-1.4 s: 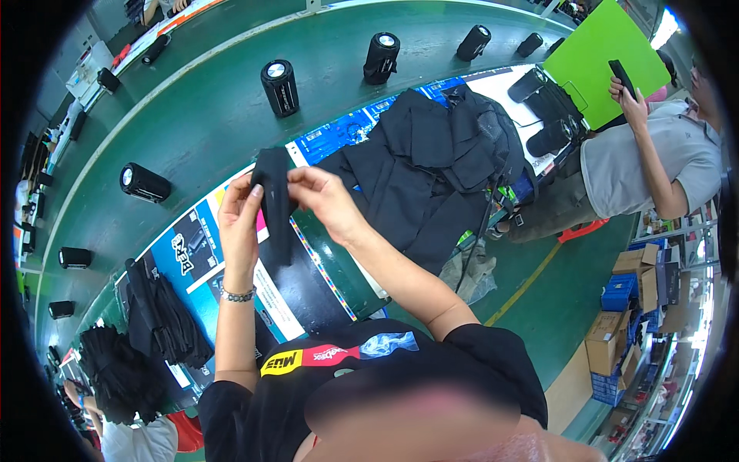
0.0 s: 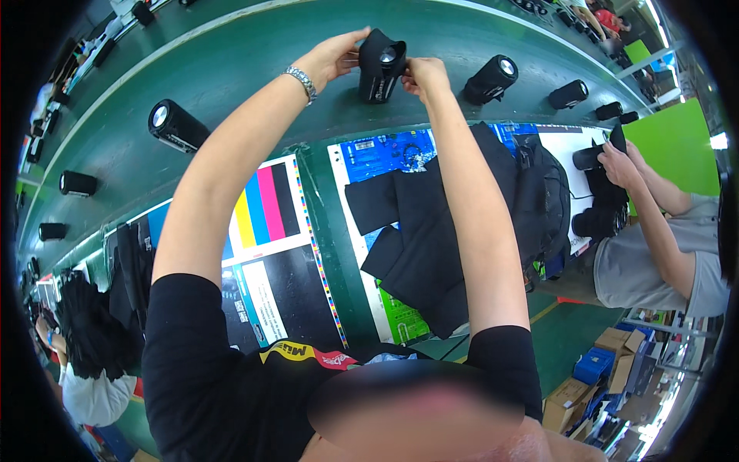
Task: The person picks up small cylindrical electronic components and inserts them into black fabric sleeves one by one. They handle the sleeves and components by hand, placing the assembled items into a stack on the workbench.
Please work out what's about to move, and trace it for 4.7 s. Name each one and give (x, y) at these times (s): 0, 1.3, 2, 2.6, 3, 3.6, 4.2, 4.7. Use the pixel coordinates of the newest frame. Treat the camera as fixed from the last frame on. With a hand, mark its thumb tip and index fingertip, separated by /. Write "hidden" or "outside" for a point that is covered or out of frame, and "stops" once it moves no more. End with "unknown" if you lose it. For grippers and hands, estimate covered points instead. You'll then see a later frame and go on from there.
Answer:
black cylindrical speaker: (380, 74) (374, 67) (391, 75) (409, 67) (423, 73) (444, 79) (492, 81) (492, 81)
black fabric sleeve: (381, 58) (395, 74) (380, 79) (406, 64) (425, 64) (442, 82) (490, 83) (490, 83)
black fabric sleeve: hidden hidden hidden hidden hidden hidden (111, 239) (214, 190)
left hand: (374, 42)/(372, 53) (343, 32)/(360, 33) (383, 51)/(378, 55) (421, 39)/(410, 32) (400, 11)/(419, 27) (393, 72)/(392, 69) (121, 255)/(116, 255) (186, 198)/(209, 184)
right hand: (401, 60)/(402, 67) (421, 59)/(402, 67) (380, 67)/(427, 50) (395, 57)/(399, 50) (458, 24)/(426, 34) (458, 63)/(446, 61) (386, 79)/(380, 77) (269, 188)/(254, 178)

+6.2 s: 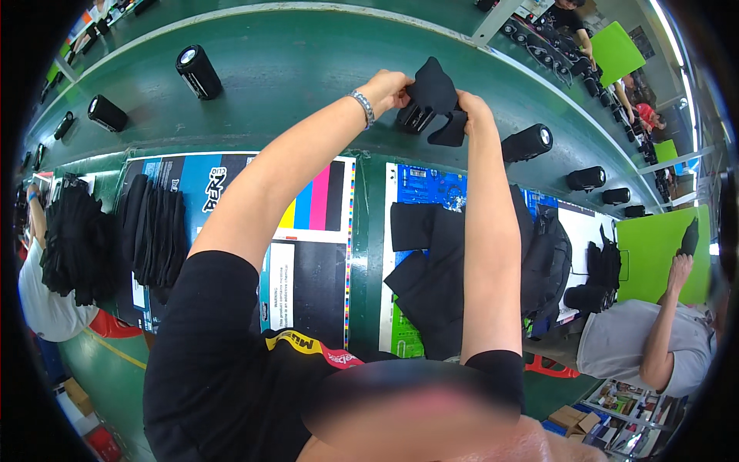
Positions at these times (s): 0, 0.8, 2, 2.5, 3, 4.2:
black cylindrical speaker: (418, 113) (418, 113) (379, 110) (419, 125) (433, 139) (433, 139)
black fabric sleeve: (432, 90) (430, 121) (368, 112) (418, 118) (471, 135) (471, 135)
black fabric sleeve: (448, 131) (395, 162) (395, 162) (395, 162) (395, 162) (403, 184)
left hand: (410, 77)/(410, 79) (417, 102)/(414, 94) (378, 79)/(373, 78) (417, 89)/(408, 84) (391, 42)/(400, 46) (388, 202)/(386, 185)
right hand: (445, 84)/(441, 89) (446, 123)/(449, 123) (374, 110)/(405, 89) (387, 103)/(405, 105) (431, 125)/(440, 120) (437, 164)/(418, 154)

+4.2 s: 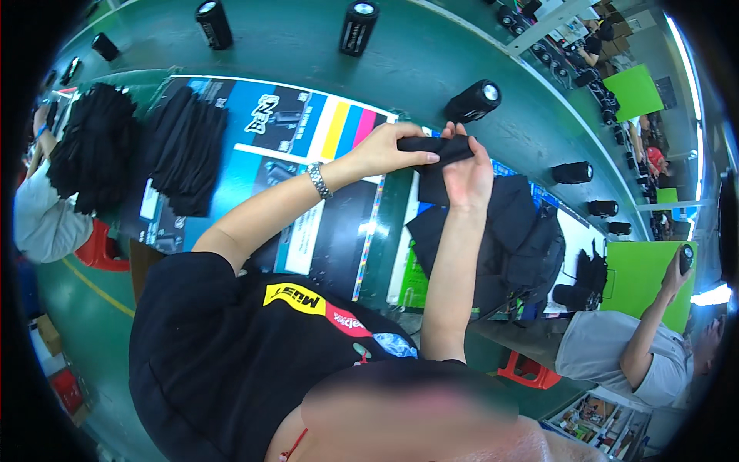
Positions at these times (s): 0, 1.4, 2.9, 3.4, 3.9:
black cylindrical speaker: (358, 28) (358, 28) (358, 28) (358, 28) (420, 58)
black fabric sleeve: (436, 150) (376, 126) (425, 74) (423, 94) (426, 81)
left hand: (427, 156)/(426, 144) (358, 96)/(368, 92) (434, 47)/(439, 62) (419, 65)/(415, 57) (390, 31)/(419, 36)
right hand: (473, 137)/(458, 125) (414, 108)/(395, 104) (445, 72)/(439, 78) (442, 91)/(439, 94) (454, 75)/(435, 75)

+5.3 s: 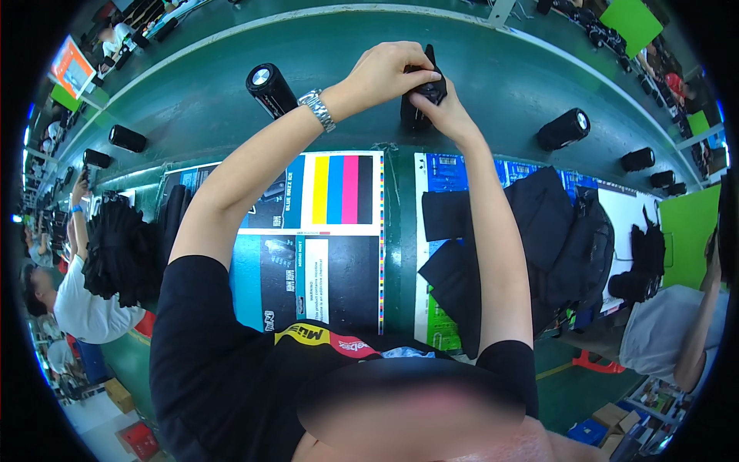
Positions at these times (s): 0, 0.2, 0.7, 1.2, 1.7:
black cylindrical speaker: (421, 102) (422, 98) (442, 107) (464, 105) (464, 105)
black fabric sleeve: (424, 92) (423, 90) (441, 116) (461, 108) (461, 108)
left hand: (428, 75)/(423, 71) (396, 38)/(404, 39) (408, 64)/(442, 79) (297, 144)/(290, 129) (162, 209)/(160, 206)
right hand: (408, 98)/(432, 79) (452, 102)/(451, 87) (454, 75)/(441, 78) (504, 104)/(493, 105) (419, 148)/(412, 147)

